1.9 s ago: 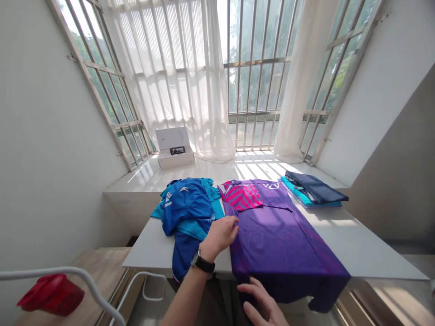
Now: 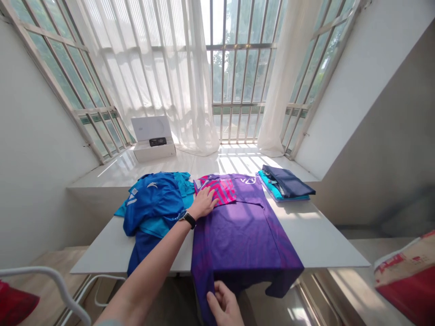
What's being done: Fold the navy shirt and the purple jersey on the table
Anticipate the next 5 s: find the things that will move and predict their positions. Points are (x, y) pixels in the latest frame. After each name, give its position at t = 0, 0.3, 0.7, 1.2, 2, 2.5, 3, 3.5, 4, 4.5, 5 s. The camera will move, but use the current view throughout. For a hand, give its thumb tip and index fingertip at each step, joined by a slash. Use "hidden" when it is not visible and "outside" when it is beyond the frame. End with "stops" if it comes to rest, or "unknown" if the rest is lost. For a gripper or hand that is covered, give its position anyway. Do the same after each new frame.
purple jersey with pink-striped sleeve: (241, 235) (239, 234) (236, 232) (237, 235) (238, 256) (241, 283) (241, 278) (233, 231) stops
left hand: (216, 201)/(215, 193) (217, 201)/(214, 192) (205, 211)/(206, 201) (190, 299)/(187, 281) outside outside/(190, 323) outside/(185, 325) (199, 236)/(198, 229) (202, 225)/(204, 225) (198, 216)/(194, 219) (215, 232)/(214, 214)

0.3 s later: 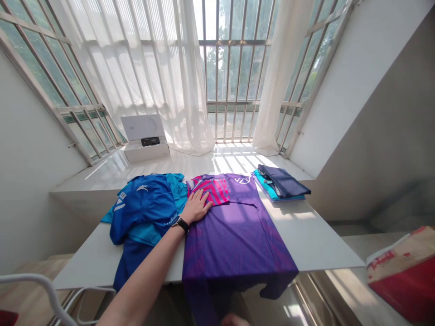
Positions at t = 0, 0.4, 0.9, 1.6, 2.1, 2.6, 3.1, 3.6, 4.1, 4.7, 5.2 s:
purple jersey with pink-striped sleeve: (235, 237) (231, 236) (232, 239) (233, 262) (237, 291) (235, 288) (228, 235) (228, 234) (227, 234) (226, 234) (227, 227)
left hand: (211, 203)/(209, 193) (198, 215)/(200, 204) (182, 312)/(180, 291) outside outside outside (192, 242)/(191, 234) (195, 231)/(197, 230) (191, 221)/(187, 223) (209, 237)/(209, 218) (202, 254)/(206, 229)

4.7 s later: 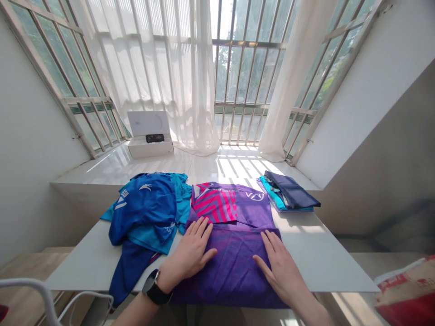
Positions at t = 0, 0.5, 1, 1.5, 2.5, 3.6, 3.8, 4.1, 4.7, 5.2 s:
purple jersey with pink-striped sleeve: (230, 243) (232, 236) (232, 247) (242, 277) (232, 240) (227, 221) (226, 220) (221, 209) (221, 212) (219, 212)
left hand: (212, 245)/(212, 224) (204, 263)/(210, 237) (169, 299)/(197, 281) (171, 309)/(180, 299) (194, 209)/(192, 212) (215, 226)/(225, 224) (219, 228)/(226, 221) (218, 224)/(223, 212) (212, 248)/(214, 232) (195, 231)/(202, 232)
right hand: (257, 252)/(260, 233) (266, 266)/(265, 243) unknown

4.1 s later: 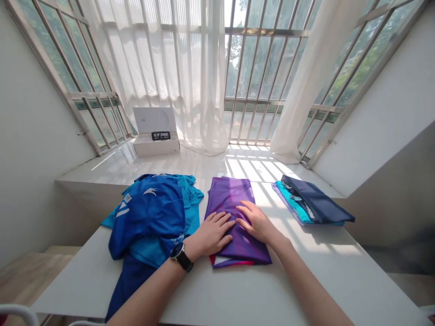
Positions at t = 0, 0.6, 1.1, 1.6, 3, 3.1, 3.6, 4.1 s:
left hand: (233, 238)/(238, 223) (227, 270)/(229, 249) (206, 247)/(215, 249) (216, 217)/(219, 215) (222, 239)/(223, 240) (222, 238)/(222, 237) (207, 214)/(211, 211) (227, 247)/(225, 247)
right hand: (239, 218)/(235, 208) (240, 222)/(235, 218) (236, 222)/(233, 222) (225, 242)/(219, 215) (239, 212)/(240, 200) (237, 214)/(238, 203) (219, 256)/(213, 250) (230, 235)/(226, 217)

